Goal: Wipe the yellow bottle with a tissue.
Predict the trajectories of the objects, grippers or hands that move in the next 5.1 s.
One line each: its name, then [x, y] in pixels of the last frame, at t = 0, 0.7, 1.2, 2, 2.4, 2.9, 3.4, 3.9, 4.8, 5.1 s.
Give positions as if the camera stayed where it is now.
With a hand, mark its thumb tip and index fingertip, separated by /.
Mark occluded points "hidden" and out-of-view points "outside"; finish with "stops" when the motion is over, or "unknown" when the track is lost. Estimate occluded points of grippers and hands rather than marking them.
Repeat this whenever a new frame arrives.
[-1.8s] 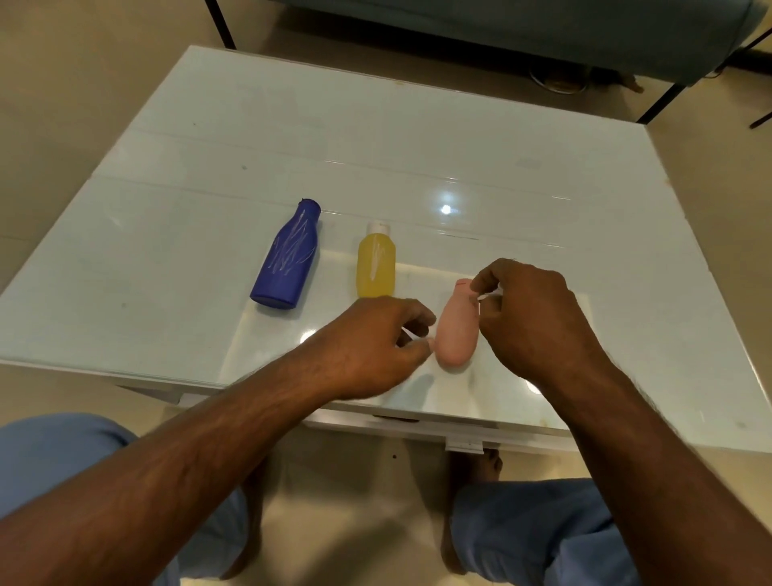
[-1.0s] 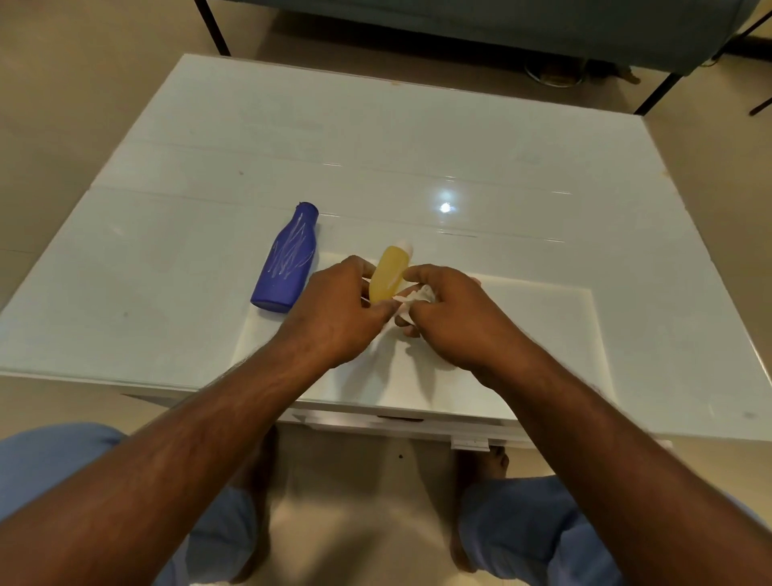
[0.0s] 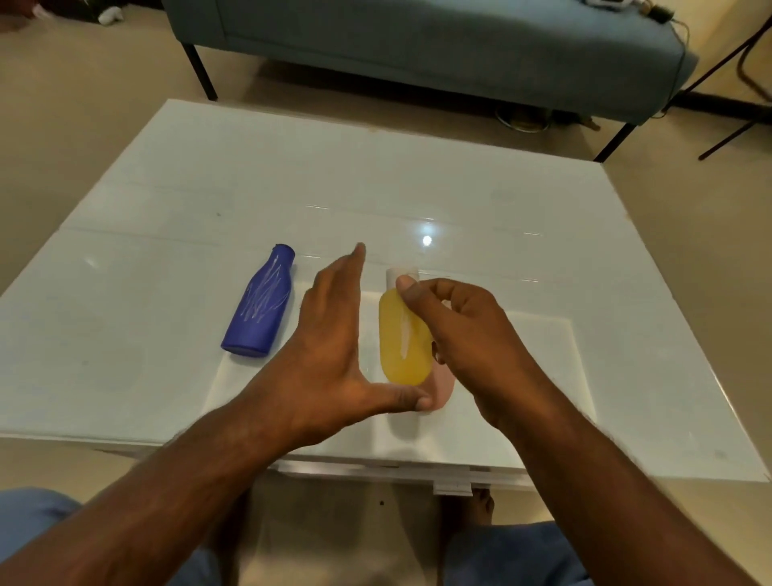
yellow bottle: [404, 331] [383, 330] [374, 324] [372, 308] [383, 375] [397, 357] [378, 337] [398, 363] [377, 345] [374, 311]
white tissue: [436, 303] [442, 273] [387, 317] [359, 361] [370, 347] [389, 311] [390, 320] [388, 303] [364, 337] [401, 289]
left hand: [438, 401]/[374, 248] [422, 400]/[379, 245] [434, 383]/[357, 227] [423, 365]/[392, 248] [427, 406]/[394, 252] [442, 407]/[375, 242] [420, 394]/[354, 230] [443, 440]/[390, 255] [432, 406]/[373, 242] [424, 371]/[349, 228]
right hand: [411, 270]/[398, 301] [458, 280]/[436, 231] [416, 312]/[388, 313] [380, 354]/[375, 348] [380, 345]/[375, 333] [410, 321]/[403, 315] [409, 319]/[400, 316] [417, 300]/[405, 292] [384, 346]/[383, 340] [413, 299]/[412, 308]

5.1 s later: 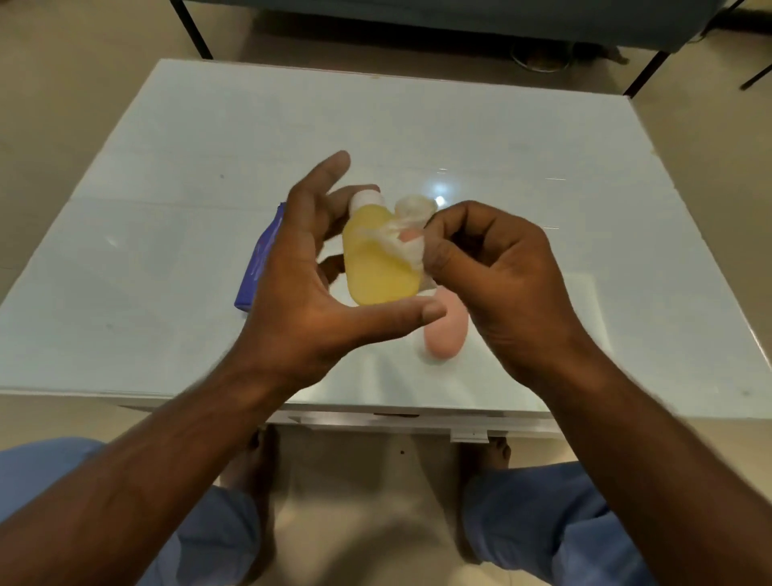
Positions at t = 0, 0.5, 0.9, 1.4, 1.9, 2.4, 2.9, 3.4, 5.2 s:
yellow bottle: [379, 254] [396, 275] [391, 278] [363, 253] [375, 281] [358, 248] [357, 263] [369, 263] [363, 264]
white tissue: [407, 232] [398, 236] [422, 234] [367, 281] [396, 243] [397, 270] [400, 245] [373, 288] [412, 239]
left hand: [432, 311]/[350, 172] [439, 336]/[403, 217] [424, 320]/[405, 224] [404, 272]/[401, 230] [402, 289]/[403, 233] [398, 249]/[405, 245] [393, 271]/[391, 233] [419, 301]/[406, 252] [364, 272]/[401, 226]
right hand: [419, 242]/[419, 251] [421, 237]/[413, 213] [424, 245]/[422, 228] [393, 287]/[389, 272] [414, 251]/[417, 245] [397, 265]/[405, 266] [413, 254]/[414, 260] [405, 280]/[394, 277] [421, 245]/[428, 246]

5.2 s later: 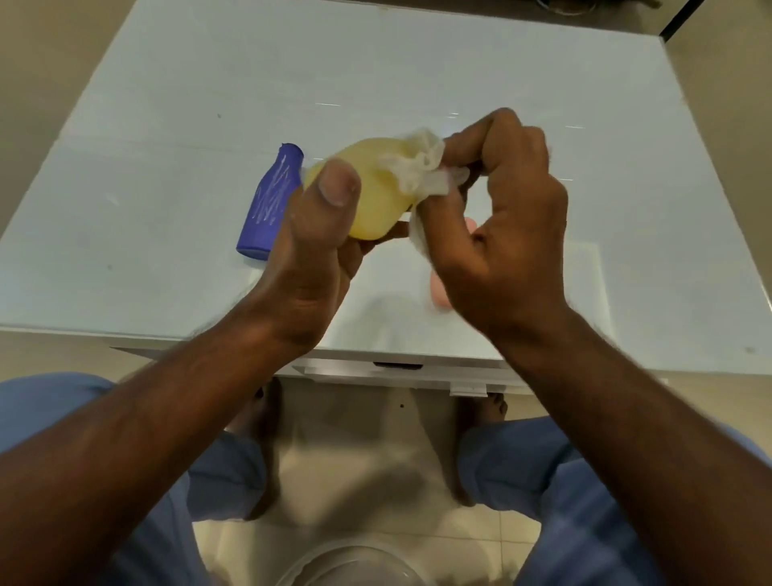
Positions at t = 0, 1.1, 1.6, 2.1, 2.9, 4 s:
yellow bottle: [372, 187] [378, 173] [371, 176] [395, 200] [345, 174] [379, 191]
white tissue: [423, 169] [422, 160] [404, 161] [420, 167] [380, 157] [398, 168]
left hand: [376, 175]/[412, 157] [416, 179]/[397, 147] [430, 193]/[390, 142] [443, 213]/[400, 149] [414, 173]/[394, 170] [400, 153]/[417, 159]
right hand: [433, 176]/[440, 176] [430, 172]/[437, 107] [435, 180]/[416, 171] [447, 170]/[426, 164] [410, 198]/[401, 174] [431, 195]/[415, 171]

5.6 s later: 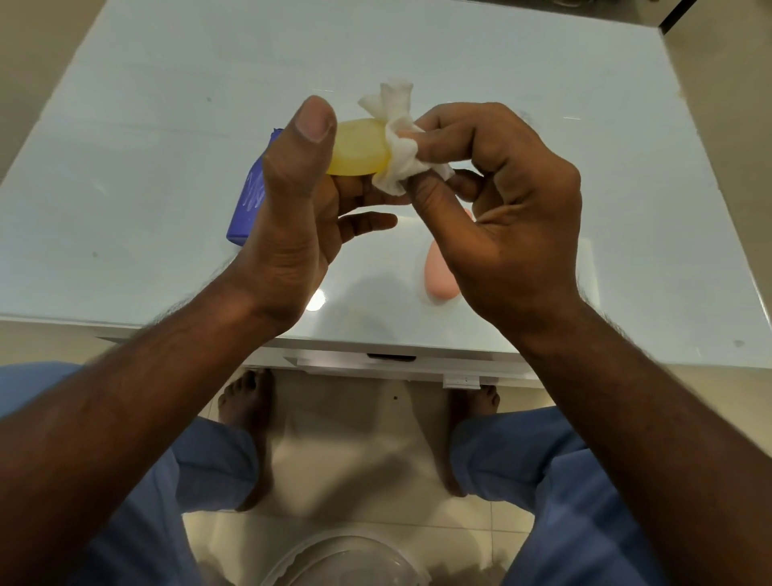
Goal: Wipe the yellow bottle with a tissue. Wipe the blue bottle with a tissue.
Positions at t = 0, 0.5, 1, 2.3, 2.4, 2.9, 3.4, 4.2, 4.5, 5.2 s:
yellow bottle: hidden hidden hidden hidden hidden [365, 217] [381, 212] [396, 223] [393, 222] [381, 236]
blue bottle: [250, 197] [250, 197] [250, 197] [250, 197] [250, 197] [250, 197] [250, 197] [250, 197] [250, 197] [265, 158]
white tissue: [398, 139] [412, 139] [414, 140] [420, 131] [410, 138] [412, 163] [536, 96] [498, 141] [470, 248] [465, 217]
right hand: [421, 166]/[423, 147] [435, 158]/[429, 132] [441, 155]/[436, 129] [428, 161]/[420, 145] [417, 168]/[409, 152] [433, 176]/[417, 162] [534, 116]/[538, 92] [503, 152]/[491, 145] [477, 239]/[471, 253] [472, 211]/[453, 212]

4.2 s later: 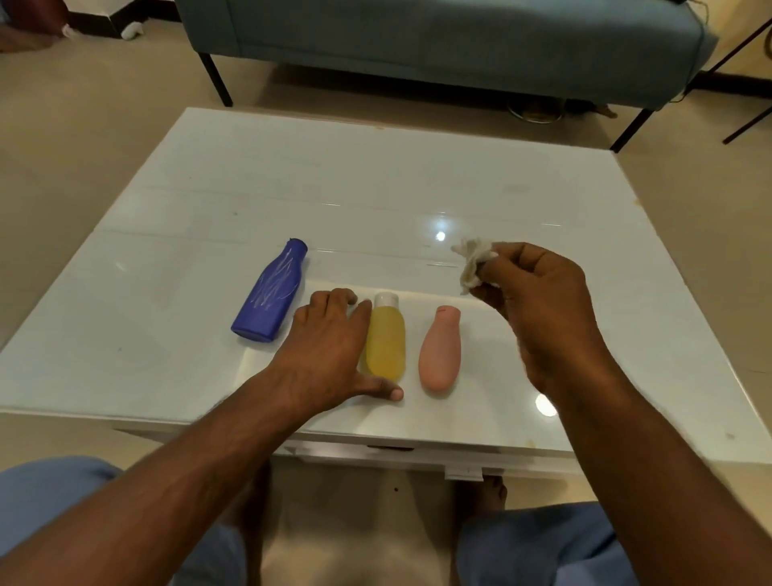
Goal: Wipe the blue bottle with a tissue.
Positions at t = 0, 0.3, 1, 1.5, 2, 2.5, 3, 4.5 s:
yellow bottle: [386, 340] [383, 341] [371, 361] stops
blue bottle: [270, 292] [270, 292] [286, 281] [371, 273] [399, 320] [386, 335] [381, 340] [390, 316]
white tissue: [474, 261] [459, 344] [452, 318] [404, 328] [437, 372] [436, 381] [375, 307] [354, 315]
left hand: [404, 394]/[371, 297] [405, 389]/[381, 299] [297, 329]/[258, 291] [381, 317]/[338, 244] [397, 421]/[382, 241] [401, 425]/[395, 250] [400, 416]/[383, 244] [422, 389]/[367, 226]
right hand: [479, 268]/[467, 265] [465, 336]/[460, 348] [458, 313]/[441, 314] [390, 299]/[393, 321] [401, 341]/[400, 346] [400, 352]/[398, 364] [404, 320]/[388, 299] [409, 291]/[379, 301]

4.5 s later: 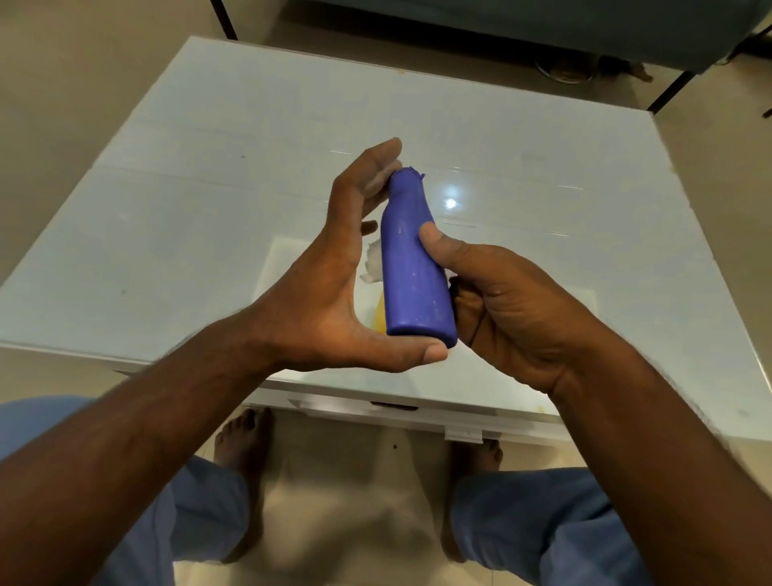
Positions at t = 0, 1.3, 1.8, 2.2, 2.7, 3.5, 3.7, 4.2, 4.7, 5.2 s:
blue bottle: [414, 263] [424, 287] [404, 251] [407, 255] [375, 229] [387, 241] [366, 222] [388, 243] [407, 268] [423, 285]
white tissue: [373, 262] [428, 197] [448, 239] [440, 200] [421, 247] [420, 248] [428, 259] [430, 233] [410, 249] [406, 234]
left hand: [442, 344]/[390, 166] [443, 364]/[404, 183] [440, 309]/[374, 151] [447, 307]/[378, 155] [421, 275]/[343, 140] [436, 281]/[365, 149] [414, 249]/[346, 144] [427, 263]/[373, 159] [445, 338]/[390, 178] [455, 362]/[402, 187]
right hand: [436, 237]/[399, 251] [467, 227]/[435, 215] [459, 238]/[442, 216] [471, 213]/[454, 189] [433, 253]/[426, 232] [443, 251]/[424, 233] [435, 249]/[414, 237] [436, 235]/[430, 226] [437, 250]/[419, 233] [450, 234]/[431, 223]

